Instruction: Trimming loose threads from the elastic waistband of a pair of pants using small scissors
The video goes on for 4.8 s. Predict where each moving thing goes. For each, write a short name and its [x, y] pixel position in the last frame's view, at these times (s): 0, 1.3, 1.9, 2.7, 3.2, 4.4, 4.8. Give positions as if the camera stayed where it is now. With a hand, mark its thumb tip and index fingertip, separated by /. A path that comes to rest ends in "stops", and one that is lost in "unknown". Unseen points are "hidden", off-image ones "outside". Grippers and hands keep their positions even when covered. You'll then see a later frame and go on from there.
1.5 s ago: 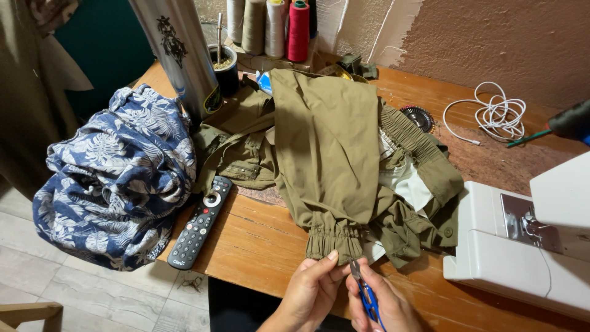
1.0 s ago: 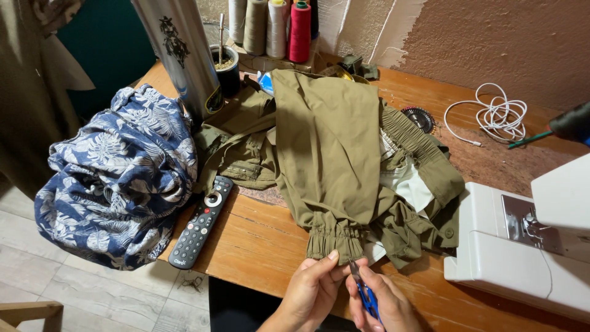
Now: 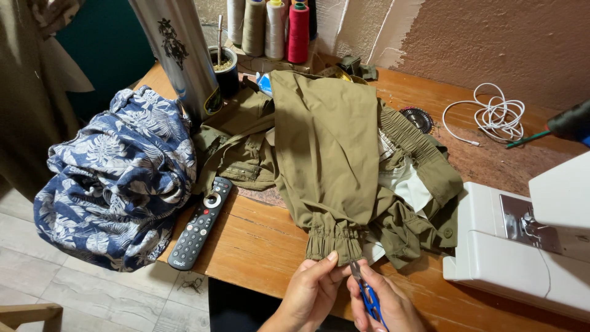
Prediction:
left hand: [338, 253]/[345, 271] [339, 255]/[342, 288] [339, 255]/[339, 285] [340, 254]/[344, 282] [341, 254]/[347, 281] [340, 254]/[355, 271] [340, 255]/[350, 283]

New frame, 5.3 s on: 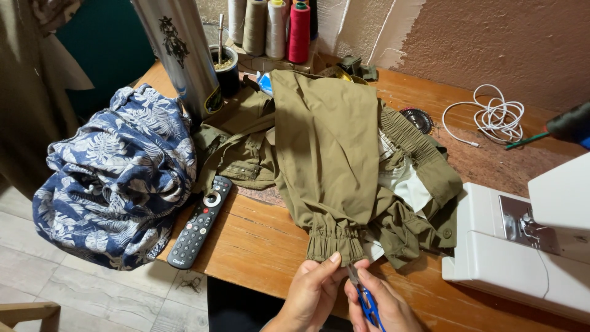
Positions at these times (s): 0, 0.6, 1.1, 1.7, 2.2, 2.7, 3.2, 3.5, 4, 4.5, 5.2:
blue thread snips: [366, 298] [388, 277] [389, 265] [393, 266] [393, 272] [365, 292] stops
left hand: [341, 253]/[354, 273] [338, 252]/[325, 276] [333, 249]/[341, 250] [327, 251]/[314, 267] [329, 248]/[316, 268] [329, 247]/[339, 254] [328, 245]/[344, 248] stops
right hand: [361, 268]/[350, 300] [364, 282]/[368, 274] [367, 258]/[372, 252] [376, 258]/[379, 258] [367, 270]/[372, 269] [362, 267]/[347, 290] [357, 264]/[347, 286] stops

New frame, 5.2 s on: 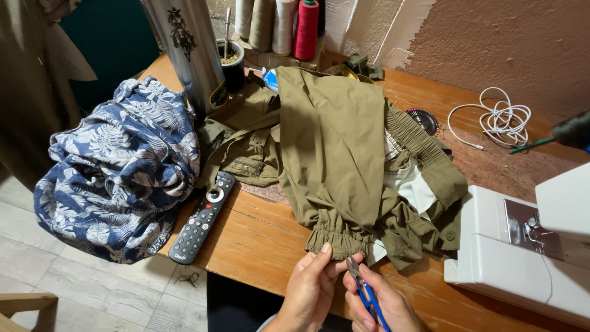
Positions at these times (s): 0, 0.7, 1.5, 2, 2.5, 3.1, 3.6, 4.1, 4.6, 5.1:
left hand: [331, 245]/[346, 246] [331, 246]/[344, 249] [331, 244]/[341, 257] [335, 250]/[345, 270] [336, 249]/[342, 278] [336, 249]/[343, 283] [335, 249]/[349, 275] [342, 254]/[342, 285] [338, 250]/[341, 279] [337, 251]/[339, 269]
right hand: [360, 265]/[350, 288] [360, 264]/[349, 287] [360, 261]/[340, 284] [360, 267]/[347, 293] [361, 268]/[348, 293] [360, 266]/[344, 290] [360, 264]/[339, 286] [361, 262]/[338, 285] [362, 265]/[343, 292] [362, 266]/[346, 293]

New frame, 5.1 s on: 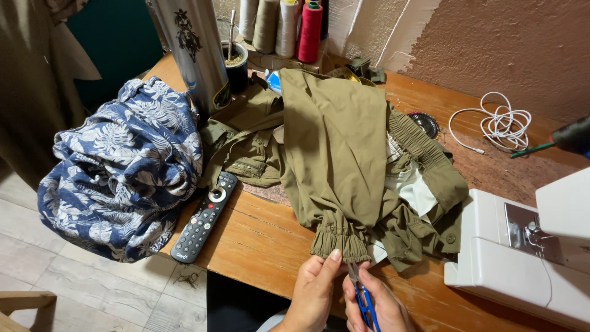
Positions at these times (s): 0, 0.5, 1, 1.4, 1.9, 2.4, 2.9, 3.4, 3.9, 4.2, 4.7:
blue thread snips: [363, 297] [362, 297] [360, 294] [360, 290] [383, 275] [387, 268] [398, 264] [383, 269] [367, 296] stops
left hand: [339, 252]/[341, 270] [339, 252]/[342, 270] [340, 253]/[346, 283] [347, 258]/[350, 286] [326, 244]/[352, 240] [332, 247]/[331, 260] [332, 248]/[325, 265] [335, 250]/[321, 269] [337, 250]/[336, 273] stops
right hand: [363, 268]/[346, 294] [362, 266]/[345, 293] [363, 262]/[342, 287] [363, 260]/[342, 289] [354, 263]/[365, 255] [367, 255]/[373, 251] [384, 256]/[389, 252] [371, 265]/[375, 260] [364, 271]/[349, 292] [362, 265]/[348, 293] [360, 267]/[350, 292]

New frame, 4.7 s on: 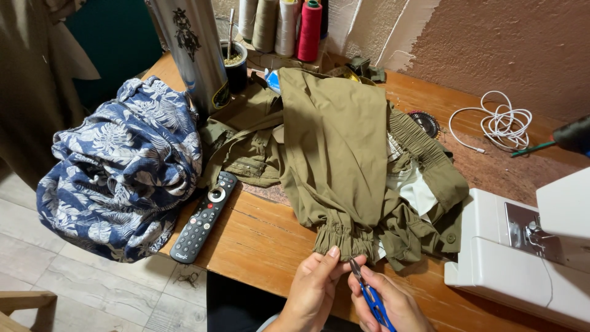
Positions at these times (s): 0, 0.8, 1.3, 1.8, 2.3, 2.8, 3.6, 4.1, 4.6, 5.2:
blue thread snips: [370, 294] [370, 293] [370, 292] [370, 292] [366, 289] [370, 289] [368, 292] [367, 292] [361, 291] [384, 274]
left hand: [337, 249]/[333, 268] [337, 249]/[332, 267] [337, 248]/[329, 267] [337, 248]/[331, 267] [338, 247]/[334, 268] [340, 248]/[345, 265] [339, 248]/[334, 267] [338, 249]/[334, 263] [343, 249]/[339, 278] [345, 253]/[340, 255]
right hand: [361, 265]/[351, 291] [361, 265]/[353, 290] [361, 263]/[353, 289] [361, 263]/[353, 289] [362, 262]/[346, 286] [365, 260]/[349, 287] [363, 263]/[350, 292] [362, 261]/[347, 288] [363, 260]/[343, 283] [353, 269]/[364, 255]

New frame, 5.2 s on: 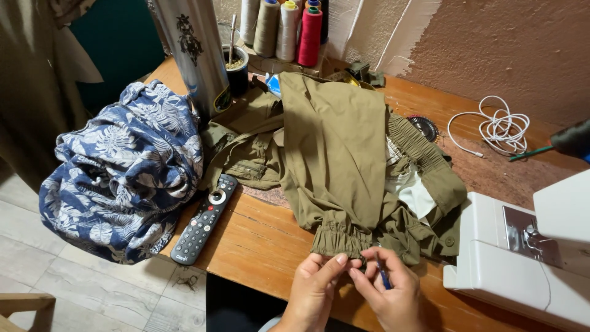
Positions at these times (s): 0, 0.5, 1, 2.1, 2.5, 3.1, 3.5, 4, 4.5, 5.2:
blue thread snips: [383, 277] [378, 269] [388, 268] [360, 293] [360, 293] [357, 291] [357, 289] [356, 290] [359, 289] [360, 293]
left hand: [344, 256]/[340, 258] [336, 254]/[331, 258] [331, 253]/[316, 265] [333, 249]/[325, 268] [334, 250]/[324, 268] [336, 252]/[329, 268] [337, 251]/[332, 269] [335, 251]/[328, 270] [334, 251]/[328, 268] [333, 250]/[331, 272]
right hand: [353, 272]/[363, 258] [359, 266]/[366, 257] [375, 264]/[381, 262] [355, 262]/[341, 287] [354, 263]/[341, 287] [355, 259]/[341, 285] [356, 258]/[342, 284] [355, 258]/[342, 285] [356, 254]/[344, 285] [358, 261]/[344, 288]

